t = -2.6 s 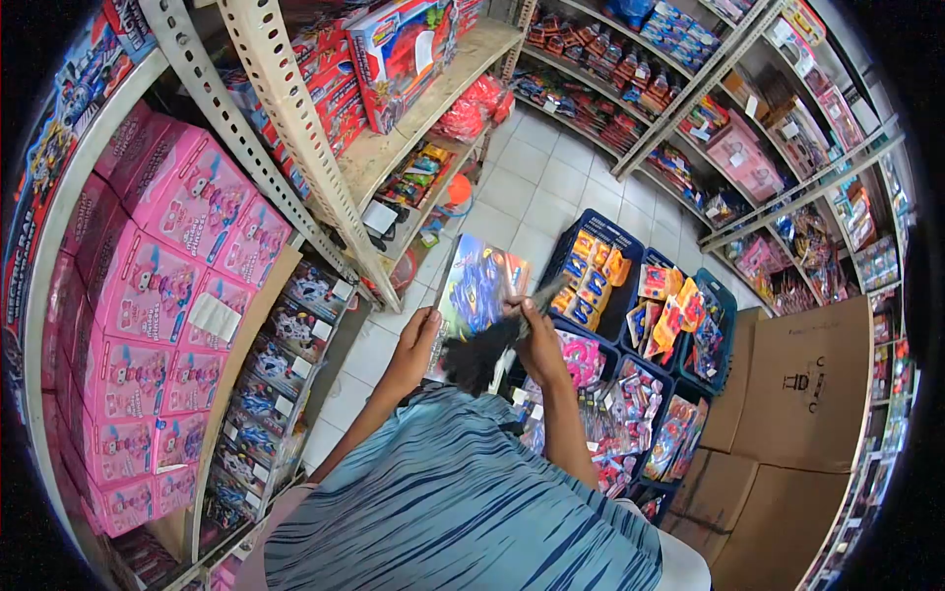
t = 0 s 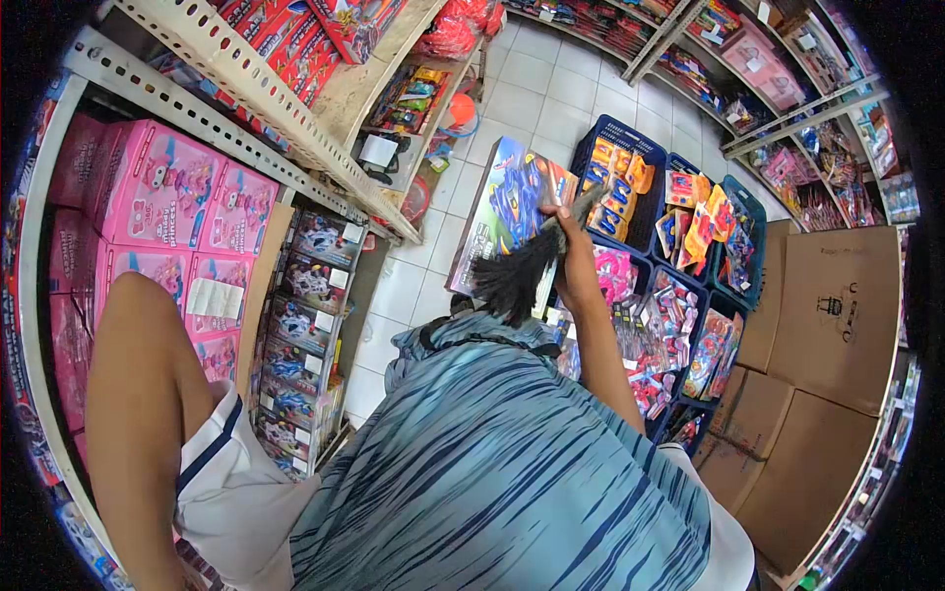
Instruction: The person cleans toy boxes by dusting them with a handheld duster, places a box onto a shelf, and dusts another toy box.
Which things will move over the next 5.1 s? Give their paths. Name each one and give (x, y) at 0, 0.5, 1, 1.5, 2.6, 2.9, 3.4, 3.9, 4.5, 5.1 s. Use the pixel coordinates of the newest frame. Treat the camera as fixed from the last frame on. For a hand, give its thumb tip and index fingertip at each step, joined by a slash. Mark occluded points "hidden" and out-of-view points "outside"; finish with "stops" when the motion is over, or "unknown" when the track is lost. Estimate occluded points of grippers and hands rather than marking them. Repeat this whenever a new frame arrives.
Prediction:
blue race car toy box: hidden hidden (514, 230) (505, 245) (472, 265) (479, 271) (490, 297) (476, 302) (502, 287) (533, 275)
black feather duster: hidden hidden (533, 262) (514, 280) (525, 216) (545, 220) (542, 257) (551, 237) (548, 200) (558, 212)

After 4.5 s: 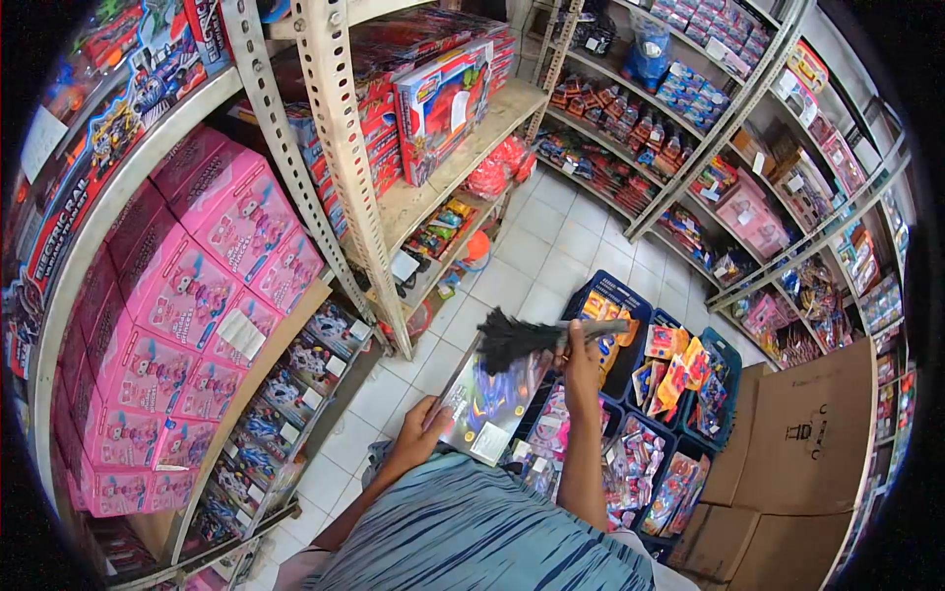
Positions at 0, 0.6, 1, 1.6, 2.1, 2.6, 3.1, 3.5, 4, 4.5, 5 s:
blue race car toy box: (495, 399) (520, 395) (528, 368) (578, 290) (586, 258) (597, 250) (586, 255) (584, 264) (534, 311) (493, 372) (482, 397)
black feather duster: (543, 337) (550, 347) (556, 327) (598, 257) (618, 224) (625, 226) (621, 246) (621, 257) (581, 302) (535, 360) (521, 362)
left hand: (450, 413)/(450, 413) (504, 416)/(492, 397) (503, 389)/(490, 370) (560, 301)/(541, 285) (575, 271)/(555, 259) (587, 267)/(566, 253) (582, 273)/(562, 258) (575, 282)/(557, 268) (524, 336)/(504, 320) (474, 397)/(460, 391) (461, 418)/(448, 415)
right hand: (564, 331)/(555, 341) (577, 334)/(567, 346) (594, 315)/(582, 329) (625, 247)/(617, 256) (648, 218)/(636, 229) (649, 231)/(638, 238) (654, 241)/(643, 249) (653, 253)/(640, 261) (620, 282)/(606, 295) (568, 340)/(559, 351) (547, 347)/(539, 366)

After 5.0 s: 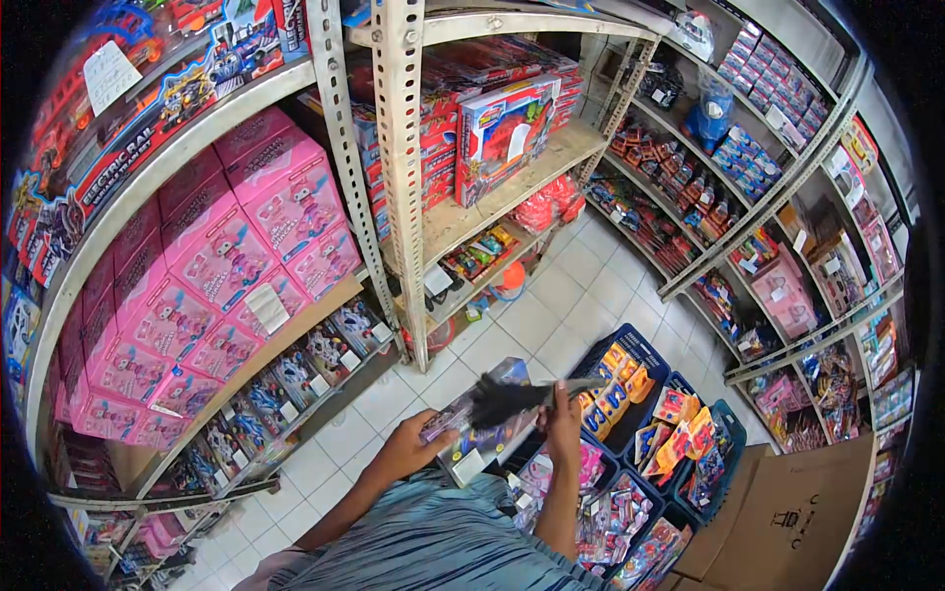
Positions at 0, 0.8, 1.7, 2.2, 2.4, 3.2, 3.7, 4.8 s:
blue race car toy box: (481, 421) (476, 403) (515, 401) (499, 412) (498, 416) (506, 416) (504, 403) (468, 383)
black feather duster: (527, 396) (553, 394) (542, 411) (540, 408) (530, 419) (540, 420) (542, 421) (516, 400)
left hand: (456, 436)/(445, 430) (448, 415)/(442, 414) (480, 411)/(475, 417) (466, 418)/(462, 423) (466, 423)/(463, 428) (473, 424)/(470, 429) (465, 411)/(464, 417) (429, 394)/(430, 400)
right hand: (555, 387)/(544, 404) (593, 386)/(578, 395) (572, 394)/(564, 412) (574, 391)/(565, 415) (567, 393)/(557, 416) (575, 398)/(563, 416) (571, 398)/(566, 416) (549, 387)/(540, 400)

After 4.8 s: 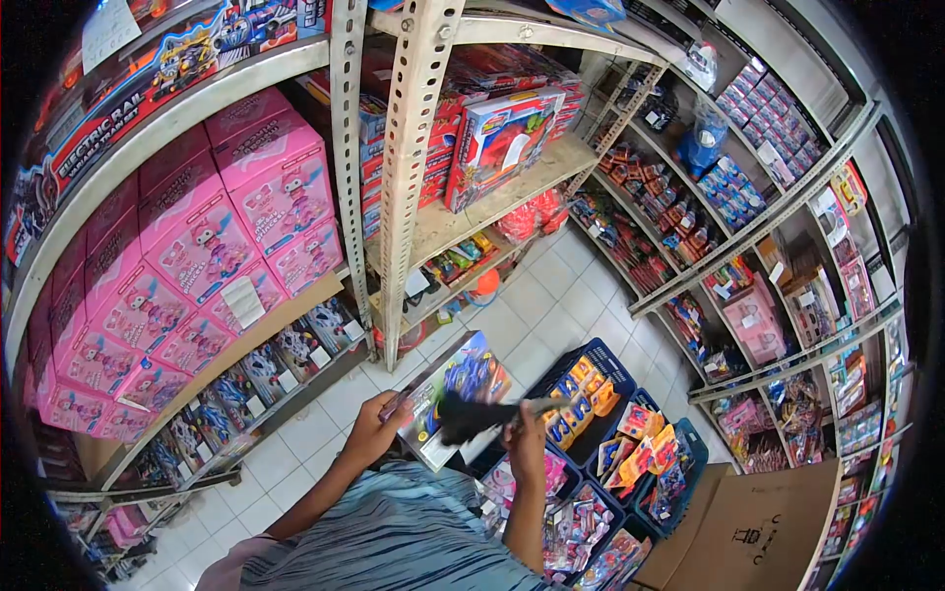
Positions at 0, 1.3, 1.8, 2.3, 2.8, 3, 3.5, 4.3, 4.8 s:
blue race car toy box: (450, 396) (407, 390) (390, 423) (381, 443) (374, 450) (387, 449) (455, 457) (512, 481) (513, 485)
black feather duster: (495, 414) (507, 367) (502, 379) (491, 408) (485, 427) (500, 410) (562, 433) (612, 448) (591, 463)
left hand: (410, 406)/(410, 411) (354, 393)/(358, 394) (311, 387)/(327, 388) (314, 410)/(326, 414) (312, 411)/(333, 423) (320, 410)/(338, 420) (394, 411)/(404, 418) (468, 436)/(470, 449) (474, 460)/(472, 468)
right hand: (528, 403)/(519, 415) (543, 367)/(530, 383) (529, 374)/(519, 384) (512, 384)/(499, 386) (506, 396)/(499, 403) (527, 402)/(516, 409) (593, 430)/(582, 432) (643, 450)/(629, 451) (623, 440)/(610, 448)

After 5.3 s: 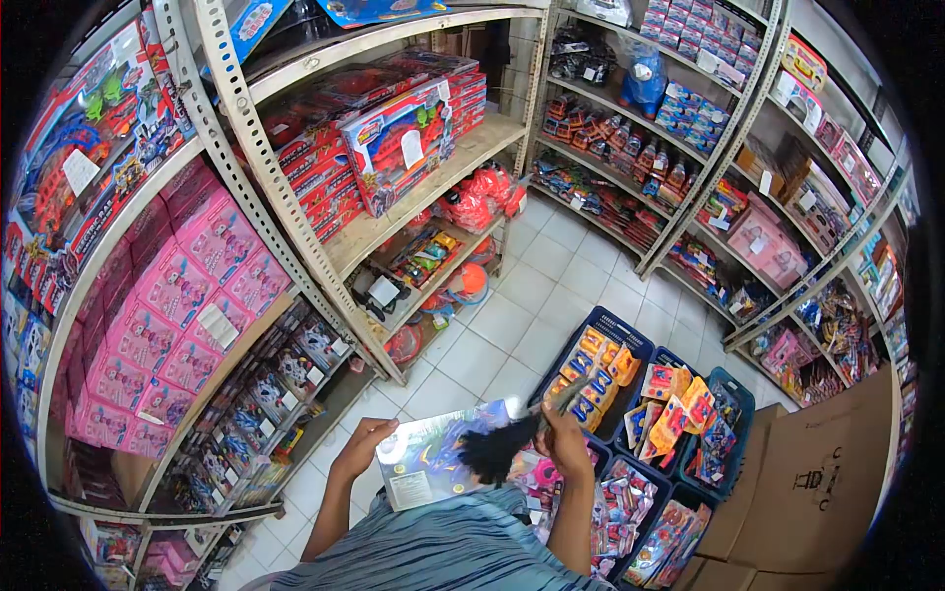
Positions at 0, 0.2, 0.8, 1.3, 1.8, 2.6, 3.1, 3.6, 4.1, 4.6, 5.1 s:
blue race car toy box: (449, 454) (458, 452) (468, 429) (477, 418) (486, 403) (440, 405) (386, 411) (339, 414) (335, 403) stops
black feather duster: (521, 431) (520, 423) (516, 434) (534, 424) (543, 413) (501, 386) (387, 405) (394, 389) (344, 386) (198, 399) (216, 386)
left hand: (396, 425)/(404, 439) (409, 422)/(416, 436) (420, 408)/(430, 423) (427, 405)/(435, 422) (436, 399)/(444, 413) (430, 427)/(425, 413) (363, 442)/(353, 429) (328, 435)/(327, 416) (317, 426)/(317, 407) stops
right hand: (550, 403)/(541, 424) (559, 401)/(548, 425) (549, 412)/(541, 429) (568, 403)/(553, 425) (579, 396)/(564, 410) (539, 376)/(523, 386) (408, 372)/(413, 393) (410, 368)/(414, 384) (349, 365)/(358, 367) (185, 389)/(209, 410) (198, 383)/(223, 403)

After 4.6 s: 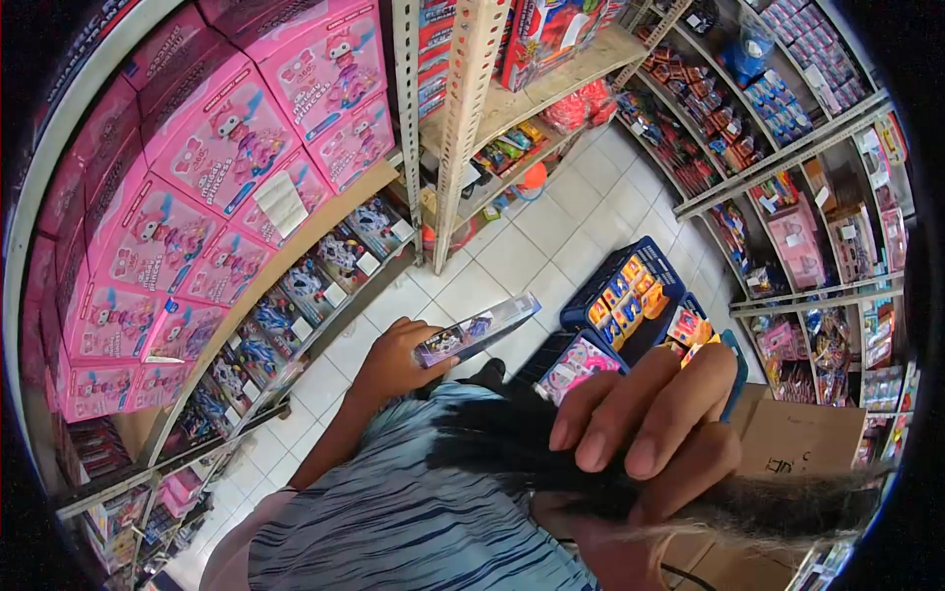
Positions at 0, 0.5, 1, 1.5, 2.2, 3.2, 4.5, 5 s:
blue race car toy box: (477, 329) (479, 327) (468, 316) (440, 317) (376, 288) (360, 264) hidden hidden
black feather duster: (635, 480) (673, 434) (659, 426) (507, 376) (459, 372) (529, 418) (508, 435) (521, 427)
left hand: (453, 364)/(444, 334) (457, 359)/(447, 333) (446, 347)/(437, 325) (415, 330)/(411, 329) (364, 315)/(370, 315) (349, 289)/(353, 285) (467, 449)/(456, 442) (461, 452)/(450, 447)
right hand: (672, 490)/(635, 482) (696, 455)/(686, 459) (655, 482)/(682, 440) (504, 358)/(504, 367) (450, 353)/(449, 356) (520, 403)/(523, 406) (513, 427)/(507, 431) (537, 435)/(531, 423)

